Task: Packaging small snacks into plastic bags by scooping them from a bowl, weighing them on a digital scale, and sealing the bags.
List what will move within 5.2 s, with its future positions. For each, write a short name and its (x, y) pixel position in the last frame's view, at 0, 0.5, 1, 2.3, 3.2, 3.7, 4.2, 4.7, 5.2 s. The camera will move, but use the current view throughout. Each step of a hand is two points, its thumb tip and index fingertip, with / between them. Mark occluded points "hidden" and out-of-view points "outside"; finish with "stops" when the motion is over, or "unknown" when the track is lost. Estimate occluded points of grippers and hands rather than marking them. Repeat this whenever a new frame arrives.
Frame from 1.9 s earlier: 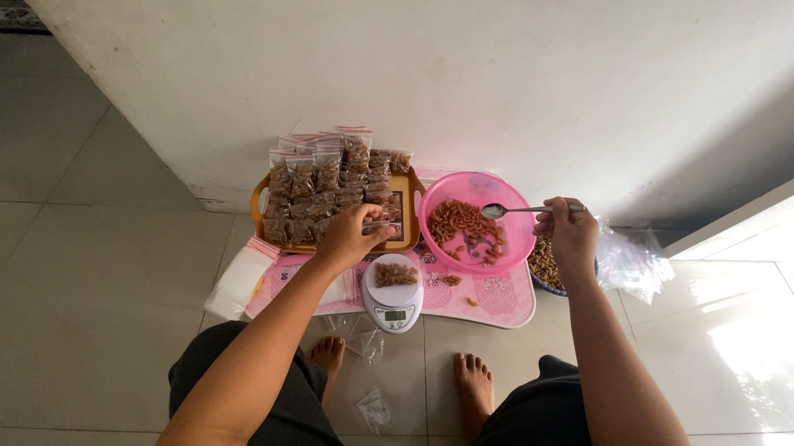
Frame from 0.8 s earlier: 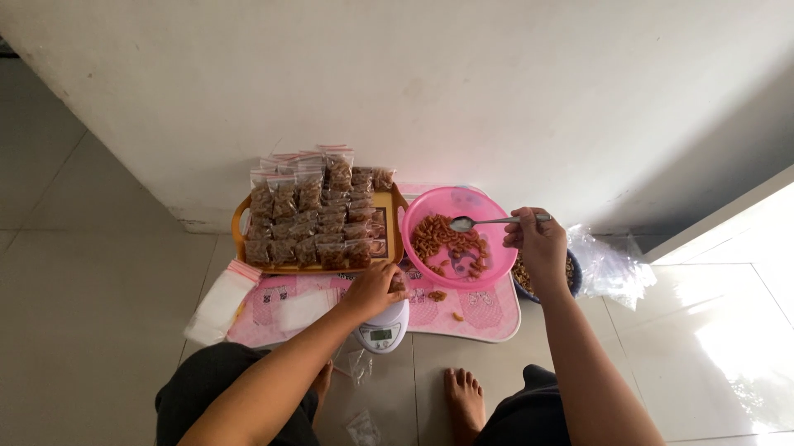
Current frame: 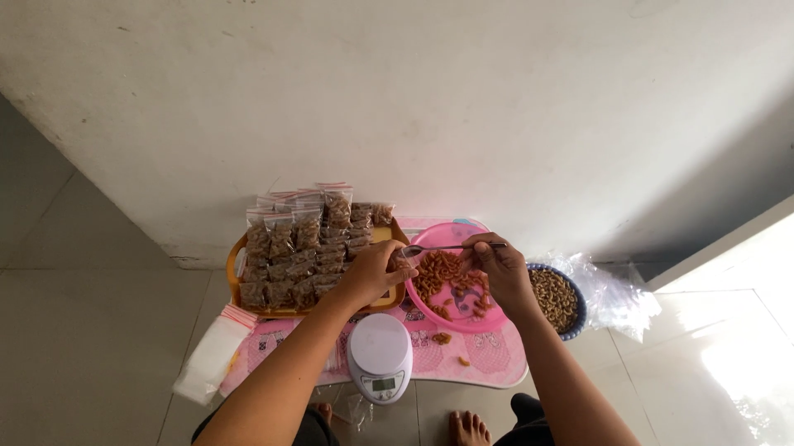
metal spoon: (447, 248) (446, 253) (481, 242) (528, 257) (527, 259) (498, 258) (446, 256) (442, 250) (445, 258)
small clear zip bag: (399, 263) (401, 263) (400, 260) (385, 334) (394, 332) (398, 318) (396, 275) (395, 265) (399, 271)
left hand: (412, 273)/(404, 252) (415, 275)/(407, 254) (412, 273)/(402, 251) (390, 291)/(376, 269) (412, 339)/(393, 307) (412, 327)/(399, 311) (411, 285)/(401, 266) (409, 278)/(402, 257) (414, 284)/(403, 263)
right hand: (482, 240)/(465, 243) (482, 237)/(467, 245) (515, 229)/(499, 237) (572, 247)/(553, 252) (570, 247)/(551, 254) (539, 243)/(522, 249) (473, 244)/(461, 249) (475, 228)/(460, 241) (476, 240)/(462, 249)

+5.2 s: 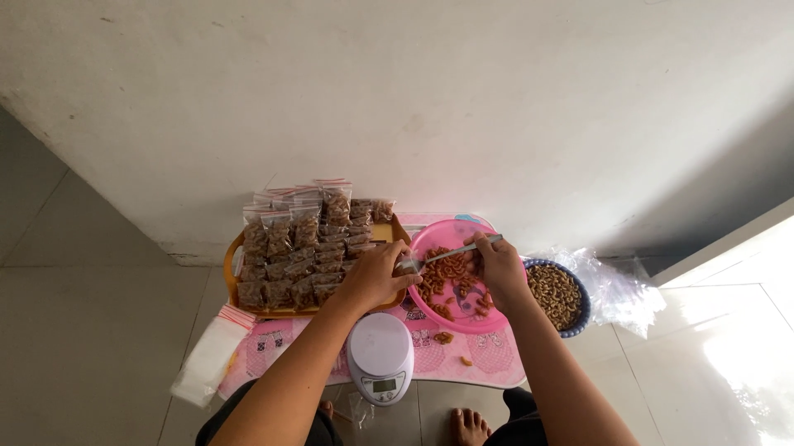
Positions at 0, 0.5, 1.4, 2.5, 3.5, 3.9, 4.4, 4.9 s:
metal spoon: (449, 253) (496, 246) (554, 283) (559, 309) (558, 304) (557, 300) (542, 293) (499, 263)
small clear zip bag: (403, 266) (408, 263) (399, 322) (394, 333) (394, 333) (402, 326) (405, 315) (393, 274)
left hand: (418, 279)/(407, 258) (418, 278)/(407, 256) (412, 344)/(401, 307) (387, 292)/(377, 275) (411, 328)/(397, 296) (417, 345)/(400, 308) (412, 323)/(403, 308) (403, 255)/(398, 244)
right hand: (481, 235)/(466, 244) (526, 230)/(508, 238) (560, 243)/(547, 248) (563, 249)/(549, 252) (558, 247)/(545, 252) (557, 246)/(544, 251) (544, 241)/(531, 246) (500, 237)/(496, 243)

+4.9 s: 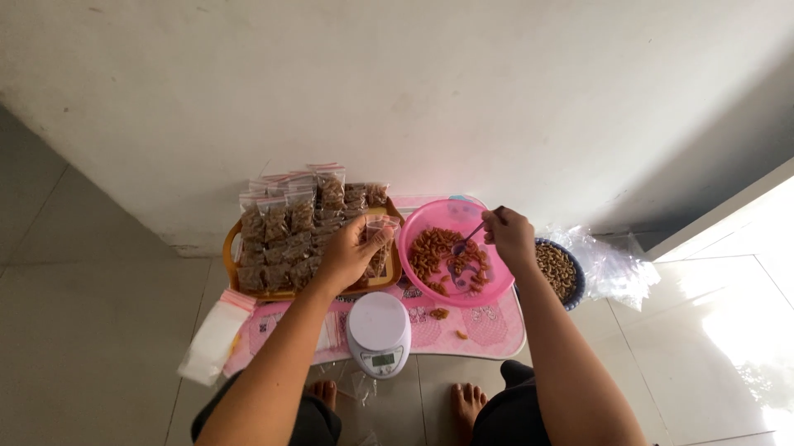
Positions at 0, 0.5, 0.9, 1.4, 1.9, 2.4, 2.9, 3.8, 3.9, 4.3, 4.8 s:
metal spoon: (476, 230) (441, 213) (440, 210) (445, 218) stops
small clear zip bag: (377, 248) (391, 226) (392, 221) (389, 223) (401, 237) (412, 246) (414, 246) stops
left hand: (388, 231)/(385, 222) (401, 215)/(400, 209) (400, 211)/(402, 205) (401, 221)/(399, 212) (389, 218)/(407, 208) (404, 242)/(400, 234) (408, 235)/(407, 233) (410, 238)/(413, 238) (411, 235)/(412, 236) (411, 232)/(410, 235) (406, 230)/(407, 231)
right hand: (487, 214)/(484, 221) (445, 213)/(449, 215) (449, 213)/(446, 209) (457, 214)/(455, 208) (408, 257)/(412, 230) (413, 264)/(413, 253) (408, 242)/(410, 239) (413, 233)/(411, 235) (417, 232)/(414, 234) (424, 227)/(420, 231) (431, 227)/(425, 231)

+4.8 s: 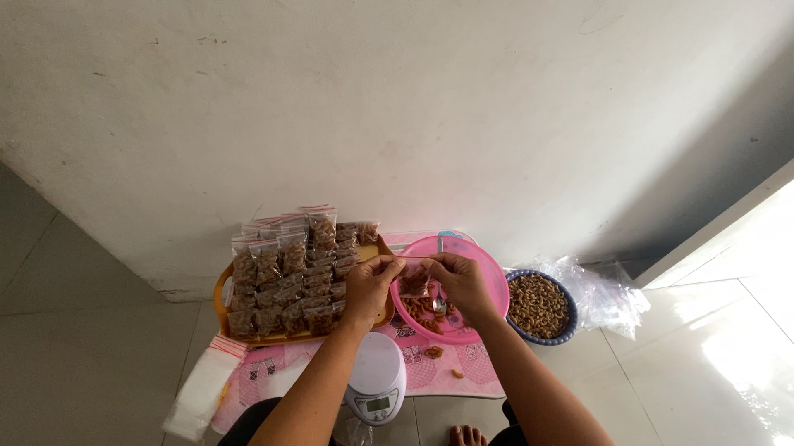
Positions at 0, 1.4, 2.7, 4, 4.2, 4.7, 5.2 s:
small clear zip bag: (414, 278) (366, 291) (346, 306) hidden hidden hidden hidden
small clear zip bag: hidden hidden hidden (354, 315) (380, 307) (411, 286) (417, 277)
left hand: (402, 265)/(403, 265) (300, 263)/(302, 260) (250, 259)/(259, 255) (357, 336)/(347, 313) (392, 325)/(380, 301) (412, 295)/(412, 285) (408, 274)/(409, 264)
right hand: (426, 261)/(421, 265) (365, 297)/(367, 290) (342, 302)/(339, 292) (365, 311)/(372, 295) (385, 302)/(392, 283) (414, 292)/(419, 268) (428, 276)/(434, 266)

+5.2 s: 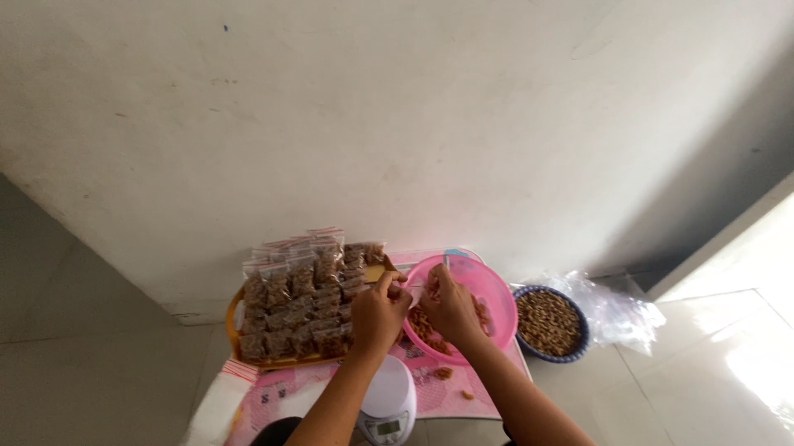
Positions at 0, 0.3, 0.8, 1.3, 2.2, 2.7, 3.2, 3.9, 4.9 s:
metal spoon: (447, 268) (447, 268) (447, 268) (447, 268) (464, 274) (470, 287) (452, 308) (476, 289) (460, 286)
small clear zip bag: (413, 296) (409, 287) (409, 300) (400, 293) (393, 288) (398, 288) (396, 292) (409, 304) (411, 303)
left hand: (403, 293)/(404, 284) (409, 288)/(408, 280) (416, 317)/(420, 283) (414, 309)/(402, 280) (403, 301)/(394, 276) (410, 300)/(399, 274) (408, 306)/(398, 278) (421, 322)/(412, 290) (422, 324)/(413, 292)
right hand: (425, 294)/(430, 284) (424, 298)/(417, 291) (422, 305)/(421, 299) (442, 283)/(430, 279) (458, 276)/(462, 283) (479, 284)/(477, 286) (464, 294)/(459, 305) (502, 272)/(486, 281) (485, 270)/(471, 281)

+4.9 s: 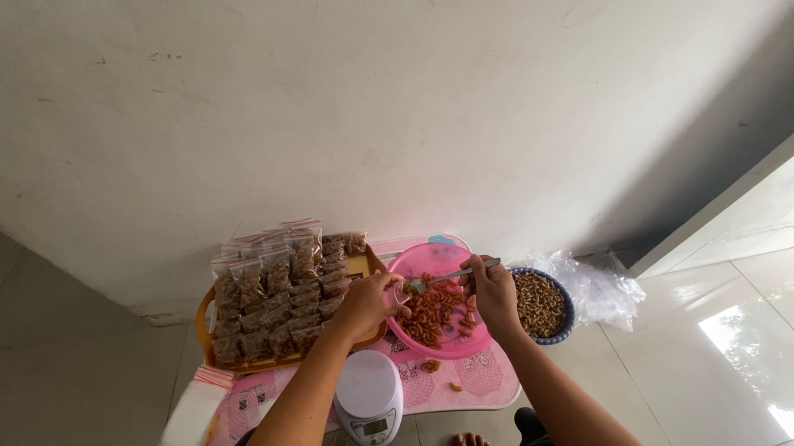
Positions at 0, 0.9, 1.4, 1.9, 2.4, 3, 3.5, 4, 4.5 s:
metal spoon: (452, 275) (465, 266) (448, 302) (453, 284) (467, 275) (457, 278) stops
right hand: (477, 256)/(462, 268) (485, 253)/(472, 264) (460, 288)/(456, 299) (479, 266)/(466, 276) (495, 258)/(478, 267) (484, 258)/(469, 271) stops

